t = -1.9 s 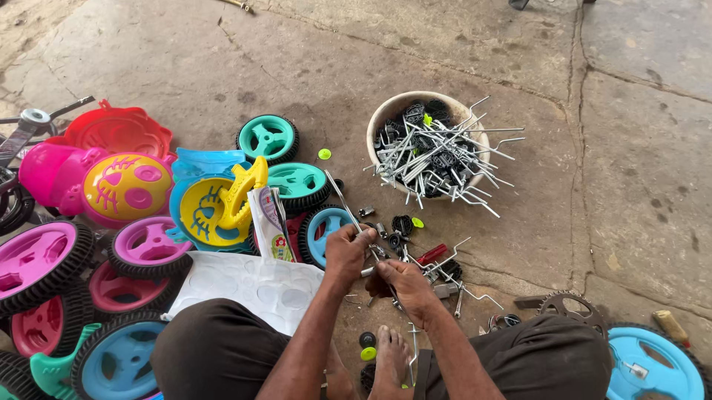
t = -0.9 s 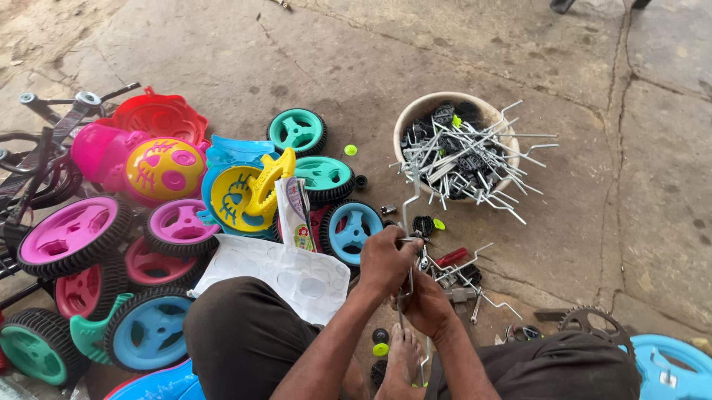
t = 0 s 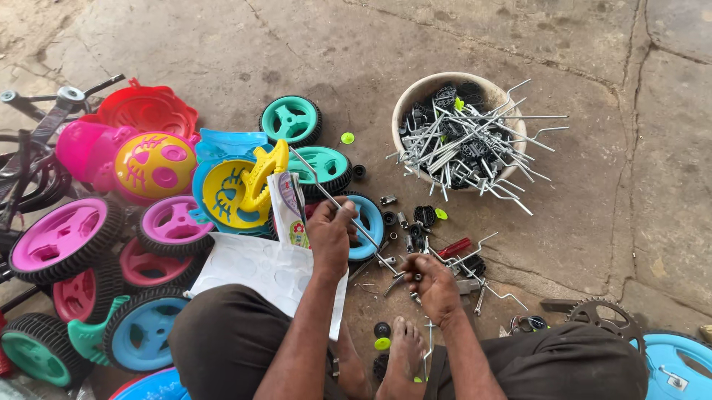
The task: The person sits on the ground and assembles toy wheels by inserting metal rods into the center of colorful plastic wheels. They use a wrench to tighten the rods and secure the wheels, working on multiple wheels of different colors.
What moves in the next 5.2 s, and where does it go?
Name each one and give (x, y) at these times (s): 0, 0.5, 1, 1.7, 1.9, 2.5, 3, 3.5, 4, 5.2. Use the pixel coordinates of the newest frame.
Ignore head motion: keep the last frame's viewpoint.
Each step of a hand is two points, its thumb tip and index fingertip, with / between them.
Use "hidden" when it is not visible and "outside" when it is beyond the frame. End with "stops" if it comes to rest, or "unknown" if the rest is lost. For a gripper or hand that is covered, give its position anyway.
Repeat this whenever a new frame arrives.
bent metal crank axle rod: (343, 211) (348, 214) (353, 214) (389, 222) (425, 228) (444, 229) (426, 212) (443, 201) (510, 173) (470, 197)
large teal wheel with black tire: (315, 169) (315, 169) (315, 169) (315, 169) (315, 169) (315, 169) (313, 162) (360, 152) (376, 213) (409, 222)
small metal hub bracket: (387, 262) (389, 244) hidden hidden hidden hidden hidden hidden hidden hidden
left hand: (353, 203)/(354, 200) (350, 198)/(358, 205) (355, 196)/(361, 201) (396, 206)/(403, 227) (404, 217)/(405, 234) (335, 170)/(329, 185) (315, 147)/(304, 162) (348, 142)/(324, 132) (352, 199)/(344, 185) (372, 200)/(372, 197)
right hand: (420, 259)/(409, 257) (428, 231)/(429, 228) (393, 247)/(393, 240) (395, 248)/(392, 249) (419, 243)/(418, 248) (438, 204)/(425, 210) (427, 209)/(412, 215) (435, 206)/(430, 201) (459, 194)/(457, 185) (440, 218)/(438, 193)

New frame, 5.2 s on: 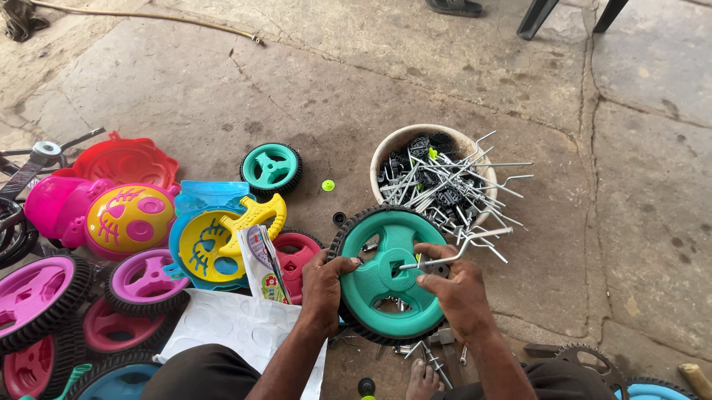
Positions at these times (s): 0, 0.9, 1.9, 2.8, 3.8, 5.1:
bent metal crank axle rod: (447, 258) (410, 252) (374, 249) (348, 265) (374, 280) (384, 280)
large teal wheel with black tire: (392, 273) (401, 268) (390, 269) (391, 278) (352, 279) (359, 282)
left hand: (353, 262)/(353, 258) (343, 247)/(351, 249) (376, 260)/(380, 258) (380, 258)/(391, 249) (356, 252)/(374, 237) (354, 260)/(376, 248)
right hand: (420, 279)/(416, 253) (477, 258)/(447, 257) (417, 277)/(425, 264) (397, 256)/(392, 261) (434, 275)/(425, 264) (391, 296)/(391, 276)

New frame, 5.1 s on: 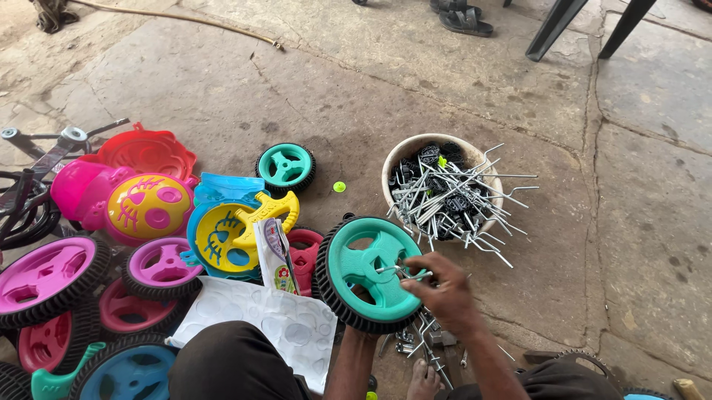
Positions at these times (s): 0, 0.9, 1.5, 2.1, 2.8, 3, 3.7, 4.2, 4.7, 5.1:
bent metal crank axle rod: (398, 270) (405, 300) (416, 309) (413, 290) (408, 288) (409, 286) (410, 288) stops
large teal wheel with black tire: (372, 273) (390, 308) (402, 313) (405, 299) stops
small metal hub bracket: hidden (396, 302) (408, 310) (406, 294) (403, 290) (404, 290) (404, 290) (405, 291) (406, 292) hidden
left hand: (372, 249)/(391, 240) (361, 283)/(378, 281) (391, 302)/(363, 282) (389, 288)/(354, 274) (386, 288)/(361, 279) (386, 286)/(358, 278) (386, 286)/(354, 278) (387, 288)/(355, 279) (388, 286)/(353, 277) (389, 286)/(359, 277)
right hand: (403, 285)/(405, 267) (395, 297)/(397, 297) (412, 296)/(408, 280) (433, 275)/(436, 266) (423, 300)/(422, 267) (422, 300)/(413, 261) (424, 299)/(415, 262) (427, 302)/(415, 269) (412, 294)/(411, 278) (399, 286)/(406, 281)

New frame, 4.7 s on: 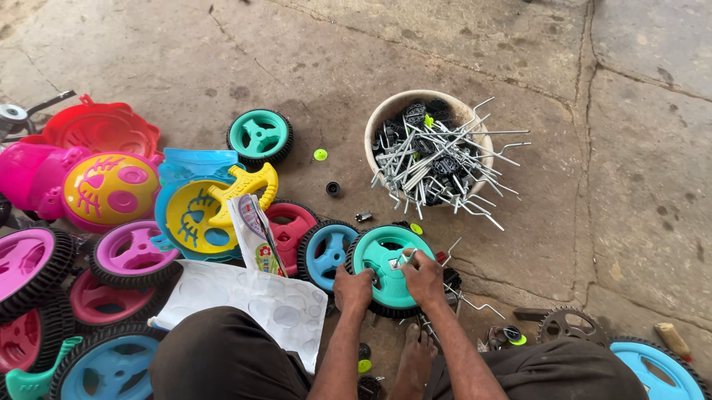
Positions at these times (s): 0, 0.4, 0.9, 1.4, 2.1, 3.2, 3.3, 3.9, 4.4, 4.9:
bent metal crank axle rod: (403, 260) (401, 264) (404, 268) (429, 256) (390, 236) (358, 233) (360, 238) (372, 249) (387, 262) (378, 254)
large teal wheel with black tire: (390, 269) (391, 271) (393, 275) (401, 267) (361, 241) (326, 237) (328, 241) (341, 248) (355, 255) (344, 249)
metal wrench: hidden hidden hidden hidden hidden hidden (442, 240) (496, 214) (427, 226) (406, 262)
left hand: (375, 260)/(338, 252) (376, 260)/(345, 252) (378, 265)/(343, 252) (350, 242)/(378, 247) (320, 217)/(364, 209) (301, 209)/(344, 206) (300, 212)/(344, 207) (308, 211)/(353, 208) (315, 216)/(359, 213) (309, 216)/(353, 214)
right hand: (401, 265)/(400, 248) (387, 258)/(395, 252) (387, 261)/(395, 253) (409, 239)/(410, 239) (398, 237)/(384, 229) (405, 227)/(404, 229) (475, 225)/(463, 213) (543, 174)/(523, 166) (450, 198)/(448, 200) (396, 265)/(390, 265)

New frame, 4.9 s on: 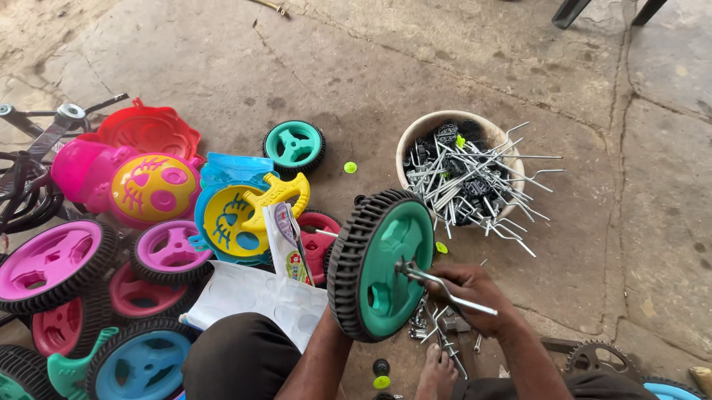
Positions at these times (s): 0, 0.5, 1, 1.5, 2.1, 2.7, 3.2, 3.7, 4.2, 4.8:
bent metal crank axle rod: (416, 273) (425, 287) (436, 305) (425, 295) (429, 296) (437, 314) (422, 290) (440, 301) (450, 292) (447, 275)
large teal wheel with black tire: (383, 266) (397, 278) (407, 291) (396, 283) (399, 284) (407, 298) (389, 279) (411, 290) (424, 281) (435, 267)
metal wrench: (439, 282) (416, 338) (488, 283) (437, 326) (436, 316) (484, 290) (418, 313) (461, 326) (463, 310) (480, 291)
left hand: (351, 230)/(393, 232) (370, 238)/(412, 242) (379, 249)/(422, 257) (366, 249)/(406, 255) (372, 253)/(412, 260) (379, 260)/(420, 268) (360, 251)/(398, 257) (391, 256)/(426, 268) (367, 241)/(397, 252) (406, 261)/(396, 238)
right hand: (430, 285)/(422, 285) (428, 305)/(415, 321) (458, 303)/(457, 293) (441, 312)/(429, 310) (433, 308)/(424, 319) (455, 307)/(456, 297) (419, 302)/(405, 309) (483, 282)/(466, 276) (462, 282)/(454, 295) (489, 300)/(495, 306)

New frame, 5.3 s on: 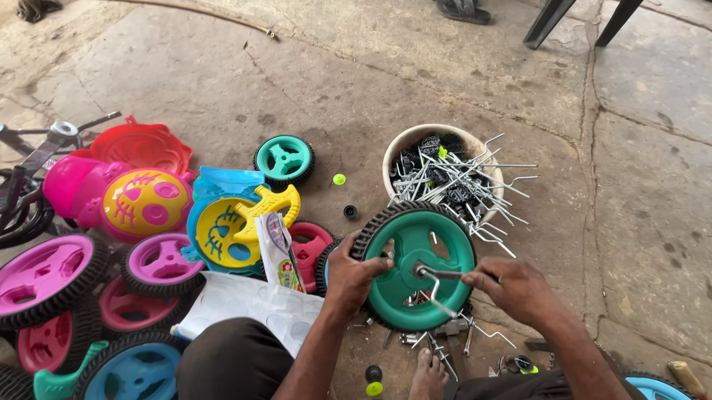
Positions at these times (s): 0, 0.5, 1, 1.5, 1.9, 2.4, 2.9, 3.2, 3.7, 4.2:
bent metal crank axle rod: (429, 280) (415, 250) (429, 268) (421, 253) (428, 270) (416, 251) (431, 277) (433, 274) (427, 270) (429, 277)
large teal wheel with black tire: (415, 267) (393, 236) (408, 255) (398, 239) (409, 254) (393, 236) (413, 260) (412, 257) (405, 254) (406, 260)
metal wrench: (458, 276) (413, 298) (455, 276) (444, 284) (467, 271) (432, 282) (475, 268) (470, 276) (434, 295) (474, 265)
left hand: (389, 265)/(377, 235) (371, 245)/(356, 221) (382, 257)/(369, 226) (374, 248)/(358, 220) (384, 256)/(370, 225) (372, 246)/(353, 219) (389, 260)/(372, 227) (391, 262)/(373, 228) (384, 260)/(368, 230) (386, 263)/(375, 228)
right hand: (471, 280)/(481, 282) (416, 296)/(405, 311) (459, 276)/(462, 293) (441, 283)/(436, 286) (457, 270)/(456, 270) (433, 278)/(427, 273) (445, 273)/(449, 265) (440, 275)/(443, 270) (423, 281)/(422, 279) (440, 273)/(444, 268)

